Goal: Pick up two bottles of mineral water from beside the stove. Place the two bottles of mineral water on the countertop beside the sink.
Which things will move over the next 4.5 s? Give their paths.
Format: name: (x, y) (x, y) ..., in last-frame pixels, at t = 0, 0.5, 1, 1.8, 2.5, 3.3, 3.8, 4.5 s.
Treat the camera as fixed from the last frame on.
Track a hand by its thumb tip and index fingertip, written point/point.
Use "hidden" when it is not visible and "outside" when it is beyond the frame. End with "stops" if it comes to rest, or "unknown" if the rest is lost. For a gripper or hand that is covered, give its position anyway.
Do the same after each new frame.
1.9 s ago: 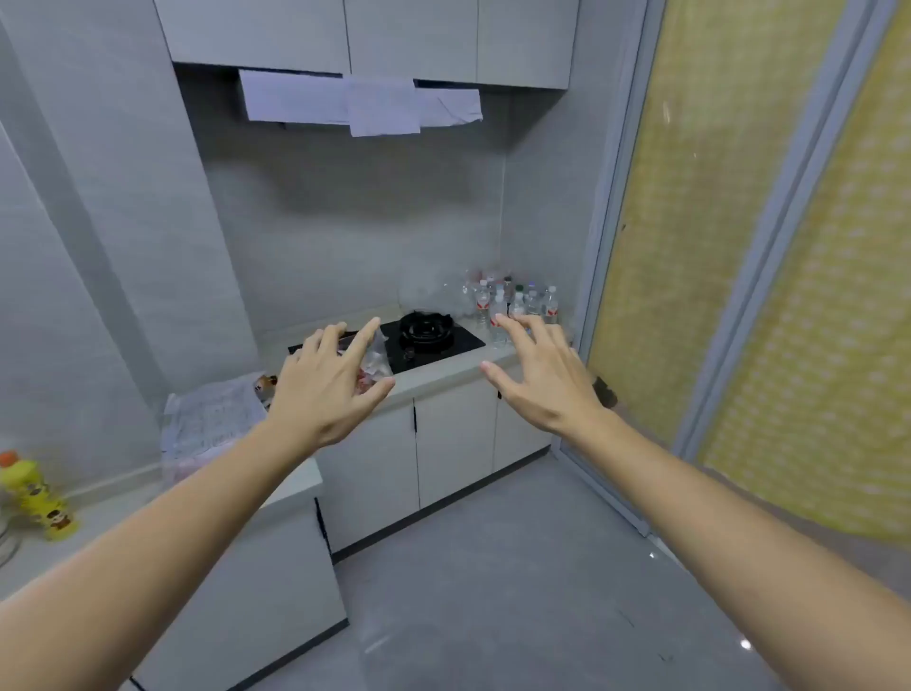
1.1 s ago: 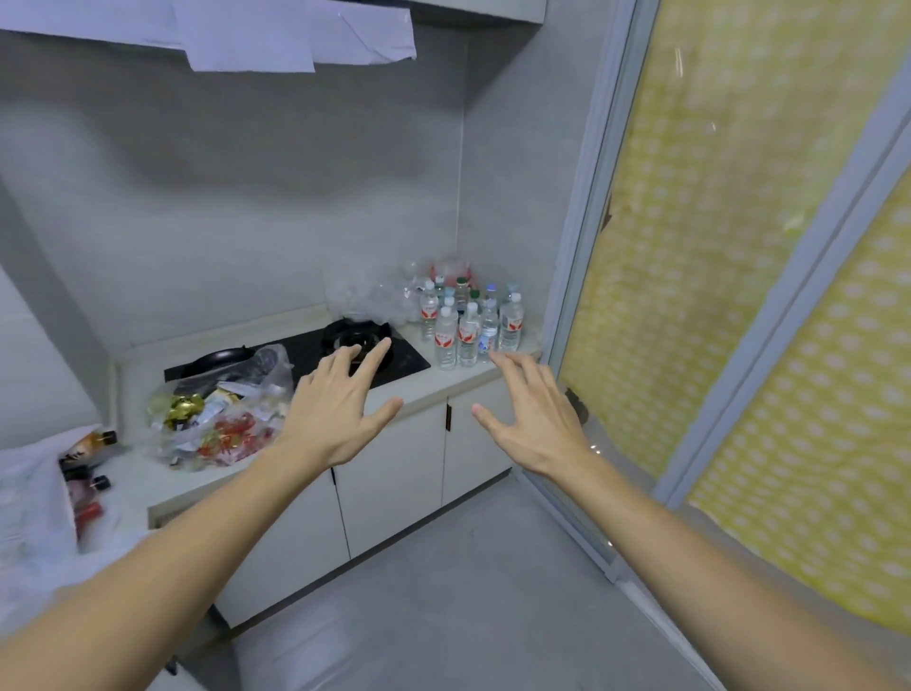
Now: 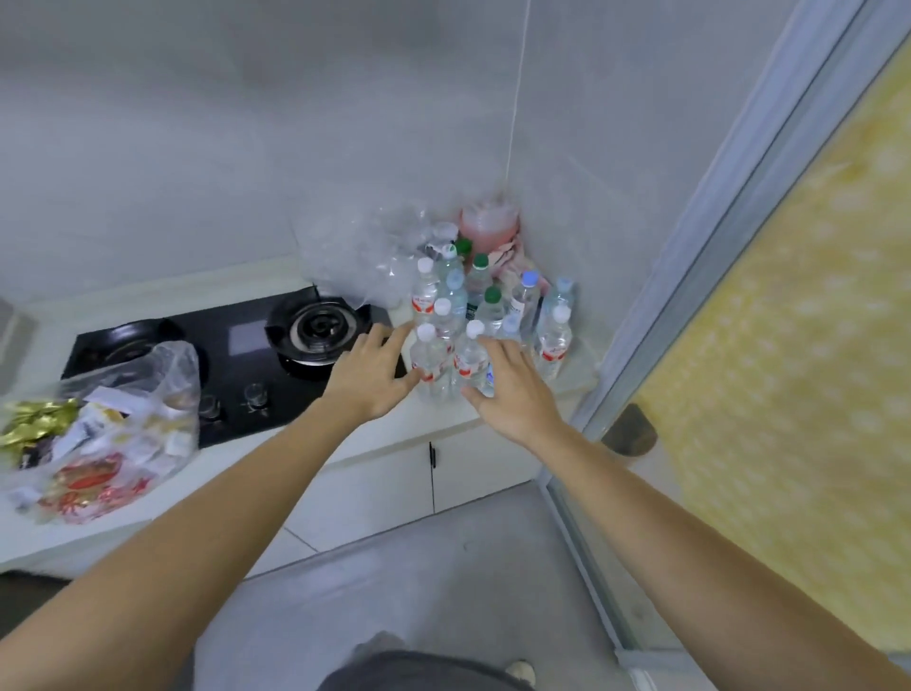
red-label water bottle with white cap: (428, 362) (428, 362) (419, 369) (340, 403) (343, 409) (66, 588) outside hidden
red-label water bottle with white cap: (470, 358) (470, 358) (454, 362) (389, 388) (393, 400) (155, 477) outside hidden
left hand: (422, 370)/(409, 323) (431, 344)/(428, 325) (421, 348)/(404, 346) (347, 385)/(329, 375) (355, 414)/(341, 390) (112, 553)/(41, 559) unknown
right hand: (466, 385)/(480, 339) (462, 337)/(472, 316) (449, 342)/(457, 330) (380, 383)/(382, 363) (376, 419)/(383, 392) (141, 514)/(130, 475) outside unknown

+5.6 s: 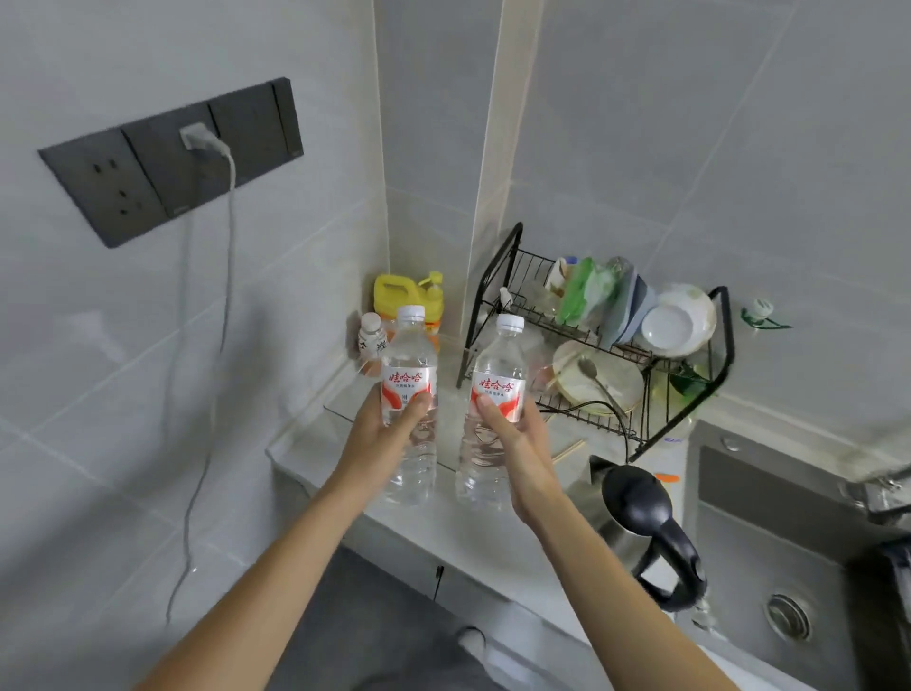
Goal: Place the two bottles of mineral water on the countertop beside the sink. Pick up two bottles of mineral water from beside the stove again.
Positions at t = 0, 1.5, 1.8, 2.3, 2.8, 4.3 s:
red-label water bottle with white cap: (408, 403) (473, 374) (476, 371) (475, 372) hidden hidden
red-label water bottle with white cap: (492, 410) (502, 371) (503, 372) (501, 372) (503, 370) hidden
left hand: (428, 394)/(420, 373) (479, 386)/(485, 356) (482, 377)/(488, 352) (477, 380)/(487, 357) (508, 361)/(521, 330) unknown
right hand: (476, 398)/(488, 384) (504, 379)/(514, 358) (509, 377)/(516, 359) (509, 381)/(517, 360) (539, 392)/(560, 378) unknown

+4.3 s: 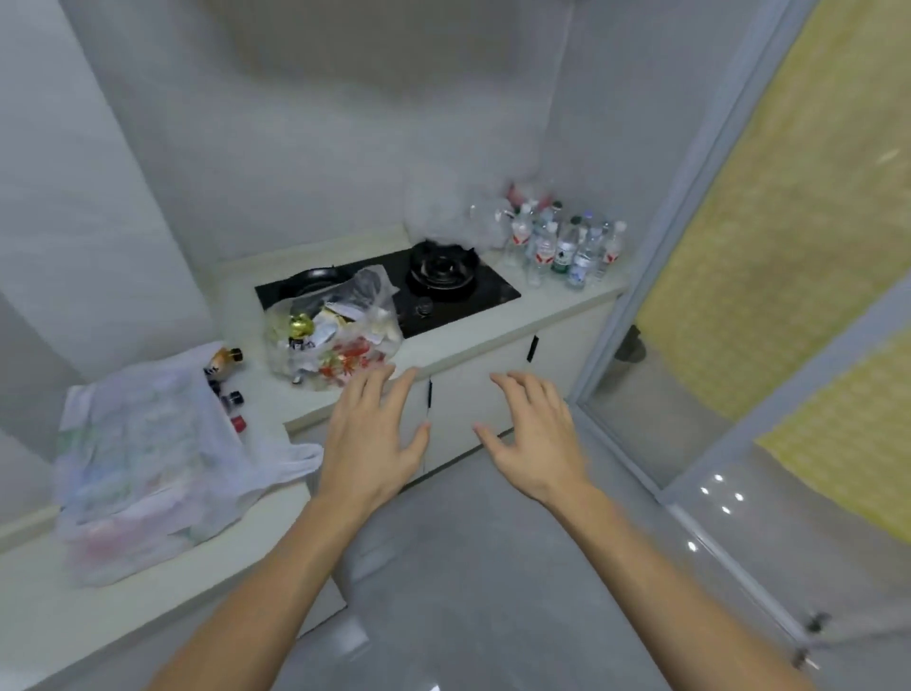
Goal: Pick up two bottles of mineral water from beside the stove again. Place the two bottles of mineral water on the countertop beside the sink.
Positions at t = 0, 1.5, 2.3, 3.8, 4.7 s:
red-label water bottle with QR code: (542, 252) (542, 252) (531, 270) (468, 280) outside
blue-label water bottle with pale blue cap: (581, 262) (581, 262) (561, 265) (480, 250) (533, 664)
left hand: (423, 422)/(407, 372) (561, 237)/(545, 223) (549, 264)/(537, 255) (498, 263)/(471, 267) outside
right hand: (478, 422)/(496, 377) (583, 246)/(597, 233) (561, 268)/(560, 258) (500, 268)/(485, 254) (608, 654)/(539, 688)

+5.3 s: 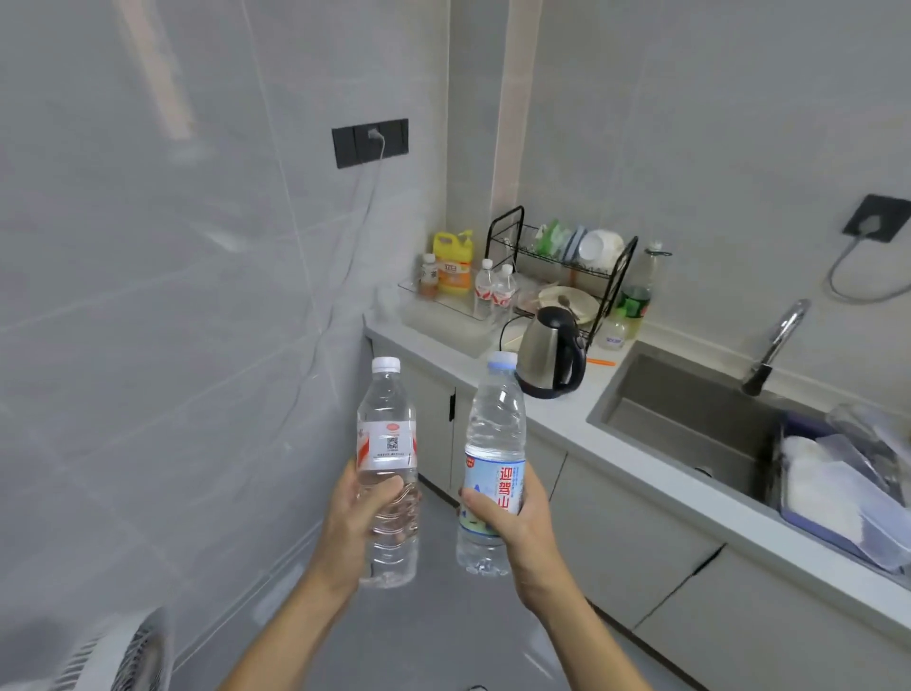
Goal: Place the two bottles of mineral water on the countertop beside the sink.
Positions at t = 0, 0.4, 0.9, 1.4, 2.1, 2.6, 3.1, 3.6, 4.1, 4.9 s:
red-label water bottle with QR code: (387, 472) (382, 325) (408, 260) (445, 249) (455, 291) (454, 284) (448, 272) stops
blue-label water bottle with pale blue cap: (492, 464) (455, 314) (459, 253) (473, 265) (471, 295) (470, 292) (455, 280) (461, 276) stops
left hand: (403, 482)/(404, 455) (392, 316)/(390, 321) (406, 240)/(412, 257) (452, 254)/(451, 244) (460, 297)/(460, 288) (462, 278)/(459, 273) (454, 265)/(449, 259) (454, 259)/(454, 256) stops
right hand: (464, 497)/(478, 469) (439, 318)/(447, 317) (445, 247)/(454, 253) (461, 269)/(474, 260) (458, 298)/(474, 288) (467, 284)/(477, 282) (454, 268)/(463, 265) (466, 262)/(472, 257) stops

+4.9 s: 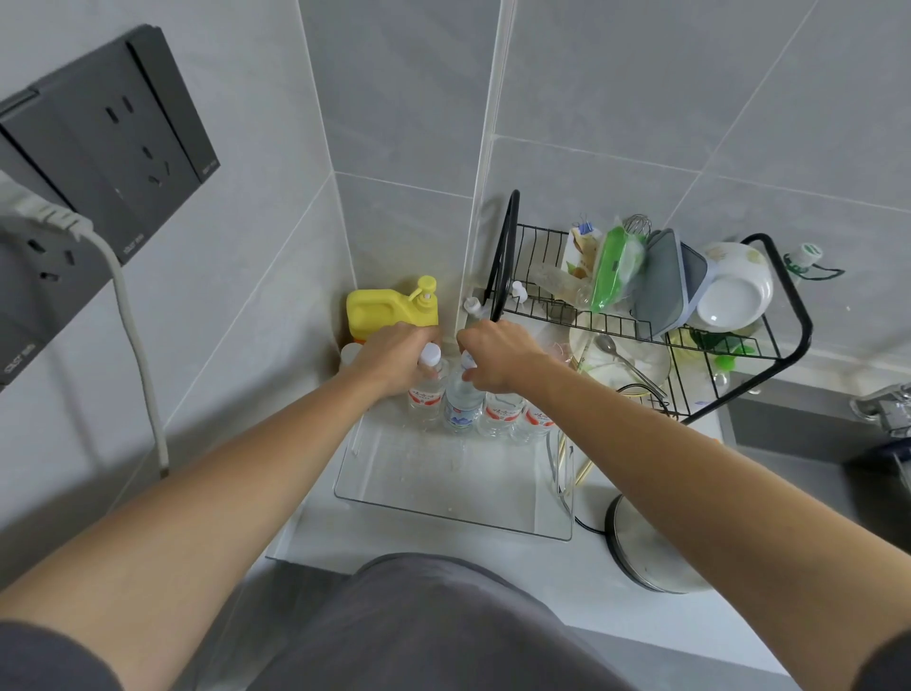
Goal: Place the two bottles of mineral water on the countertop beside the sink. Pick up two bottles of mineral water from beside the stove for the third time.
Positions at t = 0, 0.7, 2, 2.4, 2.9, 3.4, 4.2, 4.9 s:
left hand: (432, 372)/(430, 357) (435, 382)/(432, 345) outside unknown
right hand: (464, 372)/(469, 347) (462, 380)/(465, 355) outside unknown

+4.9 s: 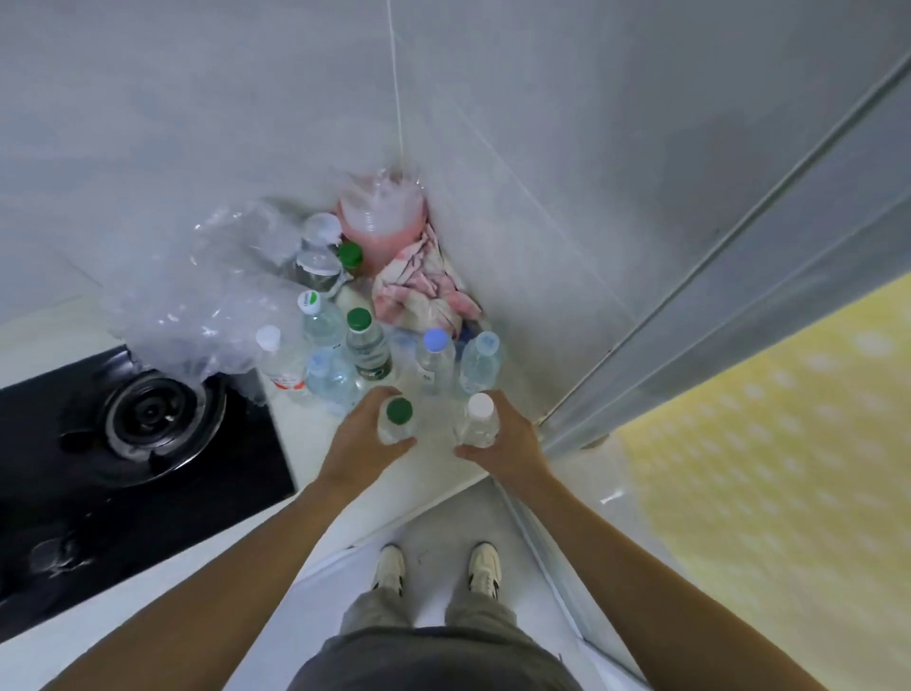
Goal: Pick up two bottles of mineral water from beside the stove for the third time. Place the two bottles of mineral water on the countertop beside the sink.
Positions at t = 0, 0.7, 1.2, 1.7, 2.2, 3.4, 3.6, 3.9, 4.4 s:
green-label water bottle with green cap: (396, 422) (259, 591) outside hidden hidden hidden hidden hidden hidden
red-label water bottle with white cap: (477, 423) (352, 532) outside hidden hidden hidden hidden hidden hidden
left hand: (416, 445)/(399, 402) (293, 599)/(253, 582) outside unknown
right hand: (450, 453)/(476, 399) (340, 578)/(344, 524) outside unknown

